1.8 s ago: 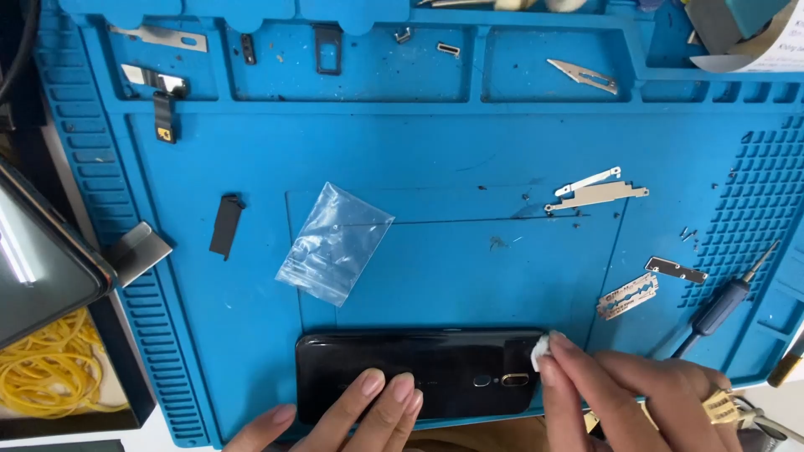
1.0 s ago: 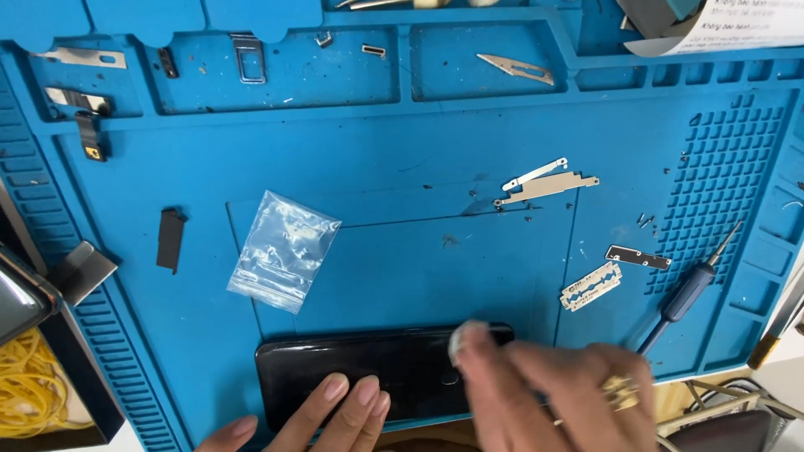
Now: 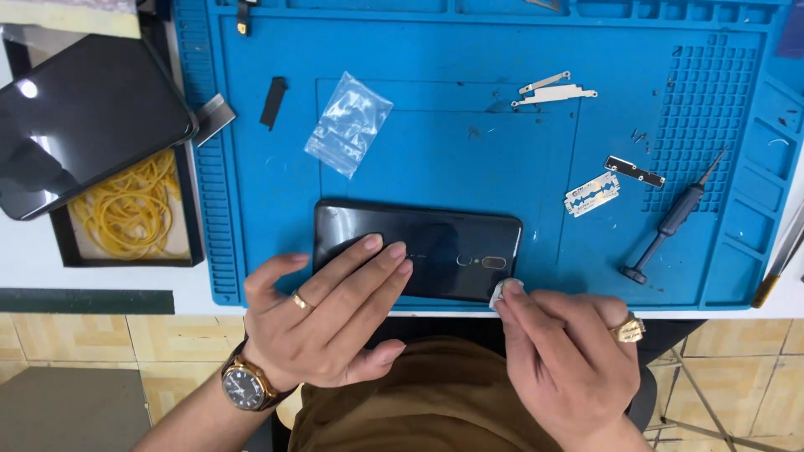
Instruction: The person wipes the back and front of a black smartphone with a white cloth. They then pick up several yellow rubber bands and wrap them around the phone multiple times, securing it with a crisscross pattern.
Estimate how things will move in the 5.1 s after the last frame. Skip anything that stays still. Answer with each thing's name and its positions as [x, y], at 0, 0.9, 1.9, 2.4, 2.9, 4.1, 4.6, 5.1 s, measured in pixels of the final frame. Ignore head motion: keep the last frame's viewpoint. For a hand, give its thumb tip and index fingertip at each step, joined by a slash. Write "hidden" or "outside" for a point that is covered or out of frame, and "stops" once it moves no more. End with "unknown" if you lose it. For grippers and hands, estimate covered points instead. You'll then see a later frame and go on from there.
black Oppo smartphone: [417, 251] [420, 250] [420, 250] [420, 250] [420, 250] [420, 250] [439, 257] [448, 236]
white cloth: [501, 294] [377, 291] [350, 223] [374, 235] [409, 264] [356, 196] [536, 238] [486, 257]
left hand: [397, 347]/[410, 269] [248, 410]/[299, 246] outside/[304, 426] outside/[278, 393] [263, 402]/[309, 326] [312, 337]/[330, 273] [371, 355]/[351, 242] [370, 352]/[350, 243]
right hand: [496, 294]/[504, 293] [383, 294]/[376, 296] [372, 236]/[342, 241] [367, 240]/[368, 233] [416, 266]/[404, 258] [365, 202]/[354, 203] [525, 249]/[529, 238] [479, 267]/[483, 260]

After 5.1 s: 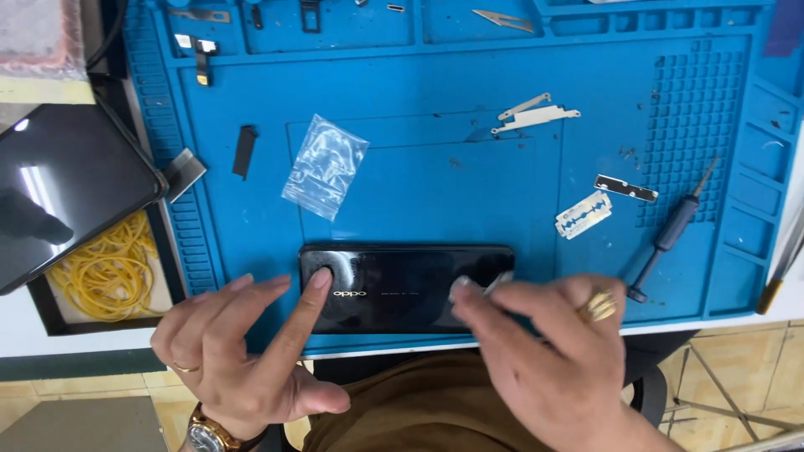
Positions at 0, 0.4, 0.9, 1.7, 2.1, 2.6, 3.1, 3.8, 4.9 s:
black Oppo smartphone: [407, 289] [383, 288] [396, 286] [396, 286] [396, 286] [396, 286] [392, 293] [407, 294] [401, 298]
white cloth: [461, 289] [361, 302] [371, 256] [319, 307] [318, 320] [302, 249] [326, 257] [493, 280] [542, 317]
left hand: [347, 399]/[324, 282] [276, 389]/[282, 328] [255, 383]/[270, 324] outside/[252, 408] [223, 451]/[280, 393] [313, 414]/[326, 360] [342, 394]/[322, 310] [344, 380]/[322, 312] [386, 352]/[388, 316]
right hand: [455, 298]/[457, 293] [368, 306]/[365, 300] [362, 281]/[363, 279] [324, 306]/[315, 308] [329, 314]/[317, 306] [306, 252]/[297, 260] [333, 260]/[320, 259] [488, 282]/[496, 283] [537, 327]/[550, 318]

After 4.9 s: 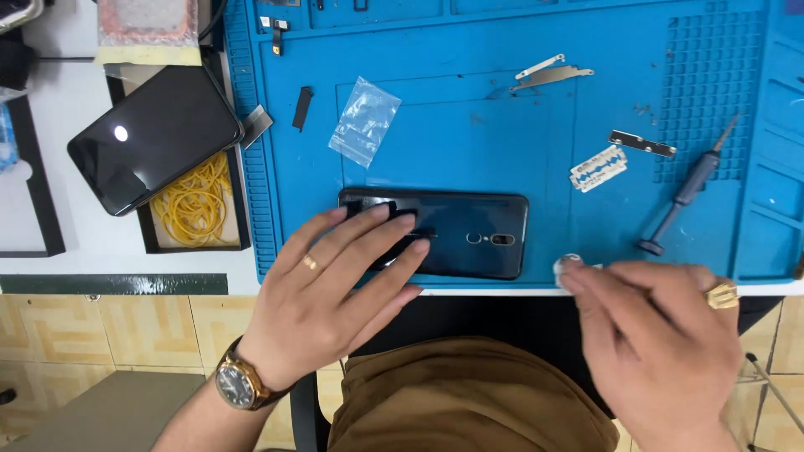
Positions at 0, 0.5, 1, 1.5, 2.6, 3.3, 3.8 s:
black Oppo smartphone: [432, 234] [447, 243] [447, 153] [403, 262] [400, 292] [442, 313] [445, 310]
white cloth: [567, 267] [738, 380] [765, 404] [753, 368] [653, 357] [672, 337] [662, 333]
left hand: [417, 282]/[420, 246] [422, 261]/[485, 254] [423, 157]/[422, 116] [367, 263]/[370, 246] [327, 308]/[452, 265] [380, 306]/[500, 294] [380, 309]/[497, 283]
right hand: [561, 277]/[574, 268] [779, 381]/[768, 363] [803, 402]/[762, 375] [756, 362]/[755, 359] [646, 351]/[653, 351] [695, 334]/[666, 317] [680, 340]/[672, 302]

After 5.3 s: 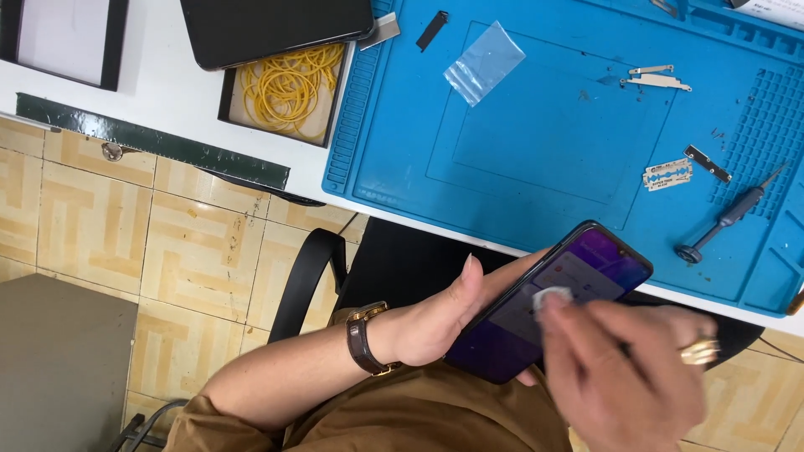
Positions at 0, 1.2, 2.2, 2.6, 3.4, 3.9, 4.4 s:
black Oppo smartphone: [548, 301] [573, 296] [585, 315] [594, 324] [591, 303] [591, 300] [600, 317]
white cloth: [550, 300] [480, 361] [545, 339] [524, 351] [536, 352] [617, 306] [631, 330]
left hand: [468, 259]/[573, 253] [483, 238]/[606, 250] [505, 241]/[617, 267] [512, 248]/[623, 280] [518, 235]/[616, 262] [515, 235]/[605, 251] [517, 277]/[609, 278]
right hand: [537, 301]/[553, 303] [484, 363]/[501, 351] [522, 354]/[548, 337] [508, 359]/[544, 355] [524, 356]/[546, 346] [583, 319]/[610, 316] [599, 324]/[620, 331]

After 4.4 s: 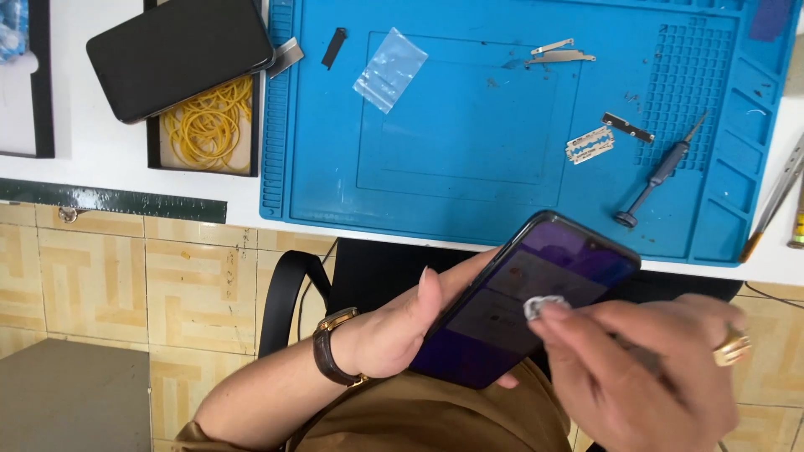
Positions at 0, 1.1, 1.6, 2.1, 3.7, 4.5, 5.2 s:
black Oppo smartphone: [524, 299] [521, 327] [527, 334] [536, 276] [555, 266] [538, 263] [493, 263]
white cloth: [544, 308] [570, 276] [581, 269] [443, 356] outside stops
left hand: [424, 274]/[542, 258] [445, 303]/[565, 278] [443, 291]/[584, 285] [397, 241]/[553, 219] [547, 343]/[581, 233] [533, 320]/[551, 268] [518, 270]/[536, 294]
right hand: [537, 304]/[552, 308] [558, 288]/[576, 284] [574, 273]/[594, 274] [443, 366]/[443, 357] [722, 273]/[760, 202] [639, 306]/[605, 258] [578, 322]/[558, 302]

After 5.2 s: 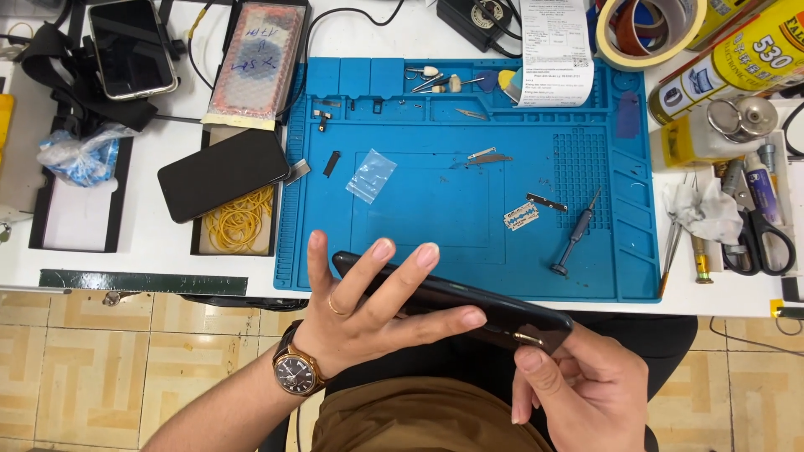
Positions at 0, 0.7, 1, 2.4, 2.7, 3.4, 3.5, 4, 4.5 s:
black Oppo smartphone: [452, 305] [372, 232] [346, 248] [353, 227] [417, 252] [305, 350] [301, 349] [265, 352] [262, 331]
left hand: [475, 311]/[473, 317] [360, 250]/[417, 232] [305, 246]/[382, 221] [316, 221]/[384, 207] [385, 281]/[445, 275] [286, 392]/[338, 385] [283, 385]/[334, 376] [243, 383]/[314, 367] [242, 341]/[300, 339]
right hand: [519, 345]/[508, 335] [532, 202]/[499, 200] outside outside unknown

